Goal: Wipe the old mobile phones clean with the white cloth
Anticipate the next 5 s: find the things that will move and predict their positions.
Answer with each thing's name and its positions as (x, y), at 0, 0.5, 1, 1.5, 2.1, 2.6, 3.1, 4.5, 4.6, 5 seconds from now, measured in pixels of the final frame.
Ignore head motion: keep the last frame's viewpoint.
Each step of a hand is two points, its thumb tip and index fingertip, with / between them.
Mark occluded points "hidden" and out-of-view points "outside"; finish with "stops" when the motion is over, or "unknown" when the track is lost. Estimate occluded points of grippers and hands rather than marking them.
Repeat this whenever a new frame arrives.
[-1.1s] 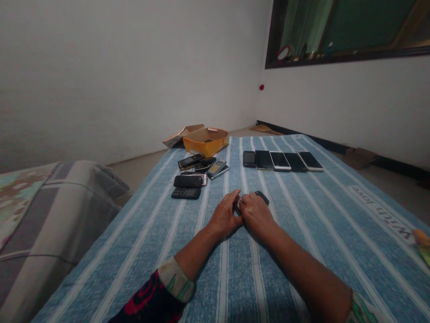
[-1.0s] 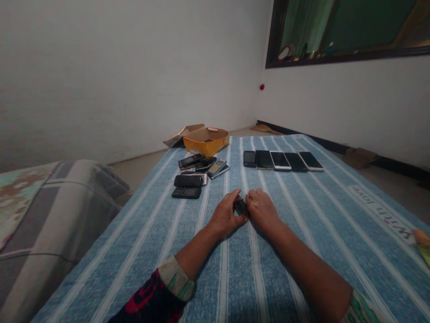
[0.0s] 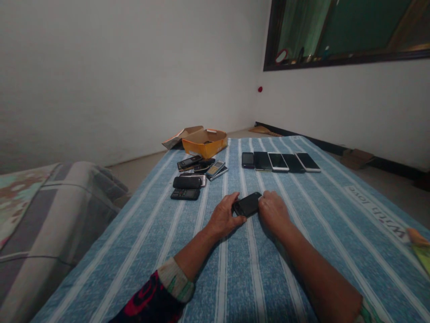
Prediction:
white cloth: (260, 198) (262, 202) (250, 210) (252, 210) (241, 211) (238, 206) (244, 216) hidden hidden (240, 221)
left hand: (244, 220)/(241, 193) (244, 220)/(242, 195) (244, 219)/(242, 195) (245, 221)/(244, 196) (243, 220)/(243, 197) (242, 220)/(243, 197) (245, 220)/(244, 198) (240, 212)/(246, 209) stops
right hand: (264, 203)/(262, 206) (265, 207)/(264, 209) (255, 216)/(253, 218) (255, 216)/(253, 219) (244, 216)/(242, 216) (242, 215)/(240, 213) (248, 222)/(247, 223) (244, 225)/(240, 223) (247, 226)/(243, 225) (246, 222)/(244, 225)

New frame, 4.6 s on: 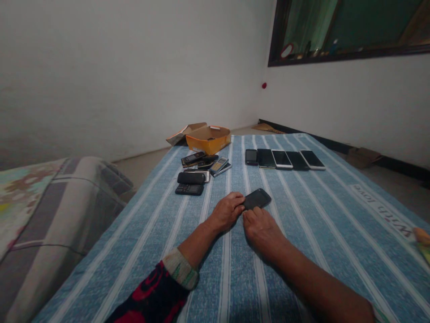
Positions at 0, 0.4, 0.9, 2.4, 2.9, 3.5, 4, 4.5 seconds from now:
white cloth: hidden (243, 216) (245, 220) (254, 204) (258, 199) (254, 199) hidden hidden
left hand: (243, 207)/(249, 205) (243, 206)/(249, 206) (243, 206)/(249, 206) (252, 214)/(251, 194) (248, 216)/(248, 190) stops
right hand: (250, 221)/(246, 220) (249, 217)/(247, 221) (252, 217)/(250, 219) (256, 210)/(252, 207) (260, 207)/(257, 205) (256, 204)/(254, 204) (255, 197)/(254, 198) (252, 199)/(251, 199)

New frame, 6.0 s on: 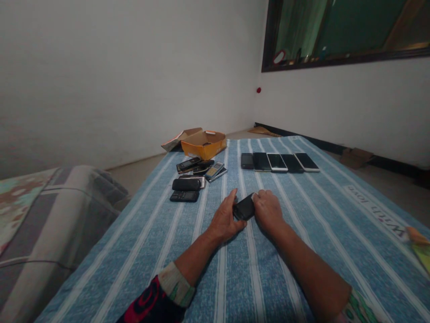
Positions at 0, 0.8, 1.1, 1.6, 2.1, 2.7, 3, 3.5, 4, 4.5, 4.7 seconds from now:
white cloth: (254, 196) (251, 202) (244, 205) (250, 202) hidden hidden hidden (236, 206) (252, 198) (256, 204) (243, 211)
right hand: (256, 202)/(254, 202) (254, 209)/(252, 209) (247, 214)/(245, 212) (250, 210)/(248, 208) (252, 201)/(250, 202) (248, 203)/(246, 203) (246, 205)/(244, 205) (240, 210)/(237, 206) (253, 205)/(251, 204) (255, 211)/(253, 212) (245, 219)/(244, 219)

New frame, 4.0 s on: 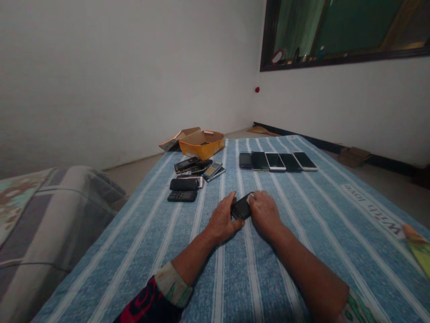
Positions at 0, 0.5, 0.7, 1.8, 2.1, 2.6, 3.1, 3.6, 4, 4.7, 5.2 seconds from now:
white cloth: (251, 197) (254, 204) (241, 210) (241, 210) (236, 210) (247, 210) (253, 207) (254, 205) (256, 203) (251, 202) (237, 205)
left hand: (241, 222)/(236, 192) (242, 222)/(236, 192) (241, 220)/(237, 193) (241, 223)/(237, 194) (238, 223)/(238, 194) (243, 226)/(239, 196) (245, 224)/(240, 197) (244, 222)/(240, 202) (244, 222)/(238, 206) stops
right hand: (251, 205)/(249, 204) (253, 211)/(251, 212) (243, 219)/(242, 219) (241, 219)/(238, 219) (238, 219)/(234, 217) (249, 223)/(243, 221) (256, 218)/(249, 212) (257, 215)/(250, 209) (262, 211)/(253, 206) (252, 210)/(247, 207) (240, 207)/(239, 207)

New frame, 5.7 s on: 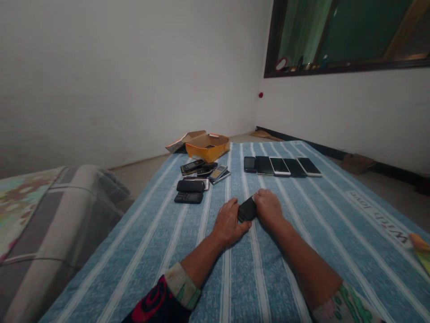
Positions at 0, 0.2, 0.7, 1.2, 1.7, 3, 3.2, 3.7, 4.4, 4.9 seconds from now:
white cloth: (254, 197) (254, 199) (240, 207) (250, 201) (253, 205) (247, 209) (246, 209) (260, 205) (253, 210) (245, 210)
left hand: (248, 224)/(243, 209) (247, 223)/(243, 209) (246, 221)/(243, 204) (247, 223)/(242, 197) (246, 221)/(242, 199) (245, 222)/(243, 199) (245, 223)/(243, 200) (246, 225)/(244, 200) (247, 221)/(244, 200) (244, 213)/(248, 201)
right hand: (256, 201)/(254, 203) (259, 203)/(256, 203) (242, 212)/(238, 207) (253, 204)/(251, 204) (254, 213)/(251, 210) (244, 221)/(241, 221) (245, 221)/(241, 221) (260, 214)/(255, 212) (256, 213)/(248, 206) (250, 216)/(240, 215)

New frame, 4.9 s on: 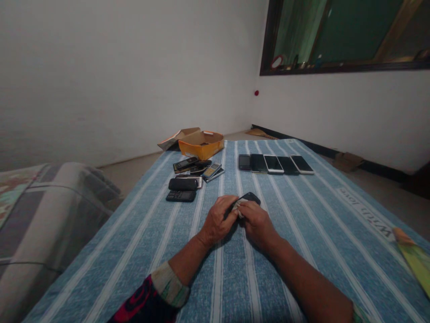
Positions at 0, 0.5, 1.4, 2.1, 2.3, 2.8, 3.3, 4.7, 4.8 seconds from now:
white cloth: (239, 208) (243, 217) (241, 220) (246, 213) (241, 213) (236, 216) (247, 207) (233, 208) (232, 206)
left hand: (237, 211)/(241, 199) (241, 214)/(244, 205) (232, 208)/(233, 208) (242, 216)/(242, 212) (236, 212)/(236, 213) (236, 211)/(233, 214) (237, 211)/(241, 209) (239, 217)/(234, 207) (239, 217)/(233, 202)
right hand: (244, 215)/(233, 213) (247, 212)/(238, 211) (240, 222)/(233, 207) (249, 213)/(241, 202) (242, 216)/(233, 209) (236, 226)/(232, 207) (255, 212)/(245, 208) (239, 206)/(234, 206) (238, 204)/(234, 206)

